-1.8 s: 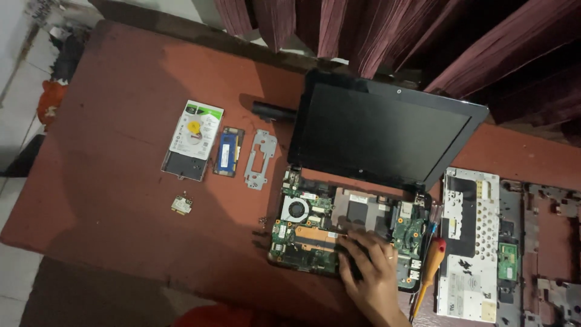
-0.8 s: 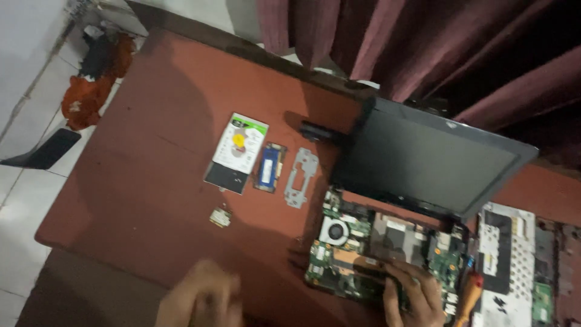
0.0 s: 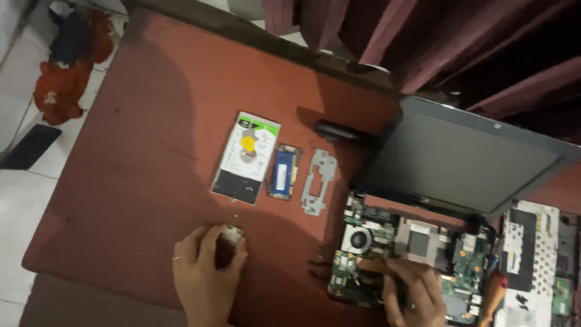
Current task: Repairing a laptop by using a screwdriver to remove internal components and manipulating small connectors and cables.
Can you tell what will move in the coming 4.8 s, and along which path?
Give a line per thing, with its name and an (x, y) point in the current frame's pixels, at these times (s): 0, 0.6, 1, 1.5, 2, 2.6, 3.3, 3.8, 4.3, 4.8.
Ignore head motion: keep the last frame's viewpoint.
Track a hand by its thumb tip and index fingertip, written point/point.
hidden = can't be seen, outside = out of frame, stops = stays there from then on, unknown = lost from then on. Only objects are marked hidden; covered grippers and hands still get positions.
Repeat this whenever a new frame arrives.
small wireless card: (231, 235) (224, 247) (288, 274) (378, 302) (398, 276) (355, 292) (352, 297) (361, 294) stops
thin black antenna cable: (320, 264) (320, 264) (320, 264) (320, 264) (350, 258) (342, 261) stops
left hand: (237, 238)/(221, 227) (237, 250)/(213, 231) (293, 278)/(293, 266) (376, 302)/(372, 275) (360, 271)/(351, 268) (341, 271)/(341, 266) (341, 272)/(341, 266) (345, 272)/(342, 268) stops
right hand: (388, 274)/(390, 262) (422, 263)/(414, 251) (412, 292)/(410, 298) (385, 311)/(381, 294) (411, 286)/(408, 271) (365, 293)/(359, 285) (360, 300)/(362, 296) (369, 294)/(369, 291) (373, 294)/(366, 290) (370, 292)/(364, 288)

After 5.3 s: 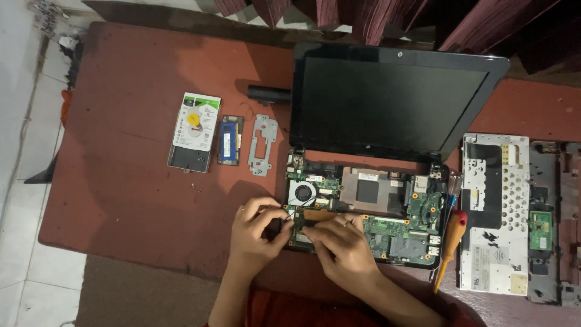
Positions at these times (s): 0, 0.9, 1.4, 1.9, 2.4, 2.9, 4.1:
thin black antenna cable: (293, 214) (295, 214) (295, 214) (296, 212) (295, 200) stops
left hand: (290, 221)/(285, 219) (292, 221)/(288, 218) (291, 221)/(287, 218) (294, 223)/(288, 215) (193, 197)/(182, 190) (194, 187)/(190, 186) (214, 199)/(210, 187)
right hand: (313, 236)/(304, 232) (313, 236)/(305, 231) (305, 248)/(306, 231) (305, 255)/(308, 230) (310, 245)/(310, 226) (325, 243)/(323, 228) (324, 235)/(316, 226)

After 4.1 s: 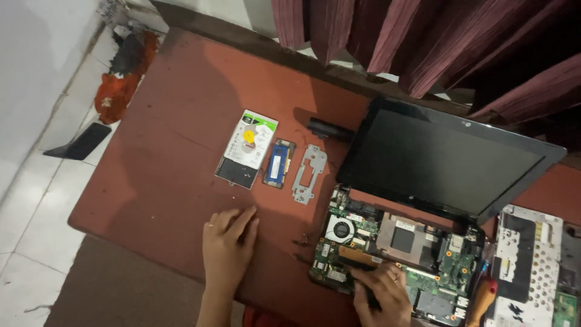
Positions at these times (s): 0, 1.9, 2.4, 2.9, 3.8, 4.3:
orange screwdriver with red cap: (481, 306) hidden hidden outside (379, 301) (362, 300)
left hand: (255, 220)/(255, 208) outside outside/(385, 315) (378, 321)/(364, 258) (331, 276)/(336, 266) (366, 302)/(366, 272)

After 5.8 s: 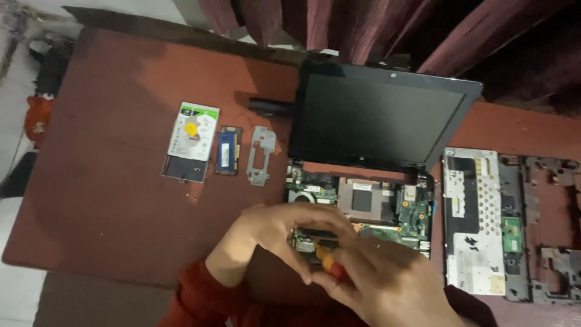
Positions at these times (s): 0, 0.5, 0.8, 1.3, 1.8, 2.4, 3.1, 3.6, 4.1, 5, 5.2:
orange screwdriver with red cap: (330, 263) (323, 253) (318, 247) (324, 267) (321, 249) hidden hidden (318, 250) (445, 240) (392, 228) (384, 231)
left hand: (310, 277)/(353, 237) (325, 262)/(336, 253) (314, 266)/(342, 254) (319, 258)/(333, 259) (314, 255)/(341, 241) (317, 259)/(328, 269) (316, 262)/(314, 274) (324, 238)/(339, 252) (332, 217)/(346, 216) (334, 185)/(336, 179) (333, 185)/(335, 178)
right hand: (315, 279)/(337, 250) (325, 308)/(318, 229) (318, 313)/(303, 251) (305, 307)/(312, 228) (331, 287)/(314, 264) (298, 254)/(330, 266) (310, 309)/(306, 290) (307, 258)/(326, 240) (470, 227)/(449, 223) (381, 217)/(380, 211) (373, 222)/(369, 216)

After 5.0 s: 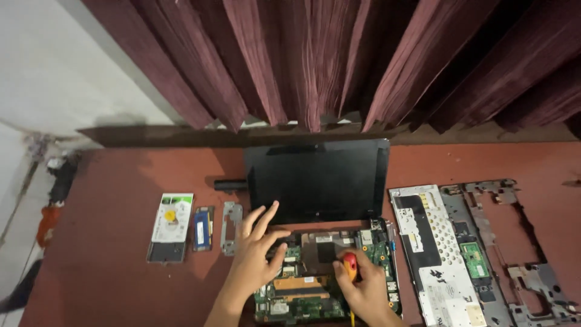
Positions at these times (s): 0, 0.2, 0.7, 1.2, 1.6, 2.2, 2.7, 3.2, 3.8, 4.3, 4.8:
orange screwdriver with red cap: (350, 273) (342, 278) (334, 275) (382, 254) (363, 255) (364, 252) (338, 254) (348, 247) stops
left hand: (286, 243)/(289, 236) (285, 243)/(289, 236) (290, 246)/(288, 236) (292, 248)/(289, 235) (293, 249)/(296, 240) (292, 244)/(295, 240) (279, 245)/(284, 234) (171, 281)/(171, 273) (168, 277)/(163, 274) (168, 276)/(168, 275) (160, 281)/(160, 279)
right hand: (337, 264)/(338, 259) (329, 271)/(328, 266) (322, 270)/(324, 263) (372, 246)/(377, 250) (353, 256)/(363, 240) (352, 253)/(358, 240) (328, 258)/(328, 238) (337, 249)/(340, 236) stops

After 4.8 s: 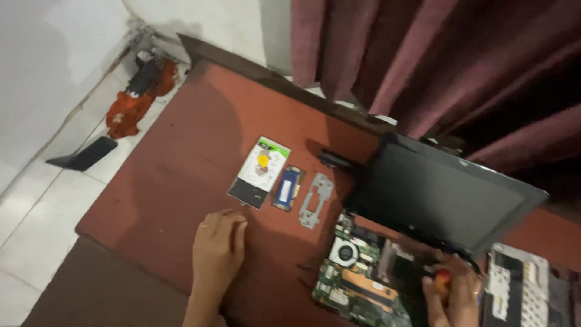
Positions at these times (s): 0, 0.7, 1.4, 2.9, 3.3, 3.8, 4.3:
orange screwdriver with red cap: (442, 285) outside outside (359, 312) (349, 305) (349, 302) (353, 303)
left hand: (243, 224)/(243, 222) (370, 323)/(362, 319) (387, 325)/outside (319, 268)/(316, 268) (320, 269)/(319, 265) (353, 309)/(353, 296) (354, 322)/(359, 285)
right hand: (429, 278)/(433, 269) outside outside (343, 316)/(361, 308) (345, 326)/(352, 299) (318, 324)/(363, 288) (331, 307)/(367, 297)

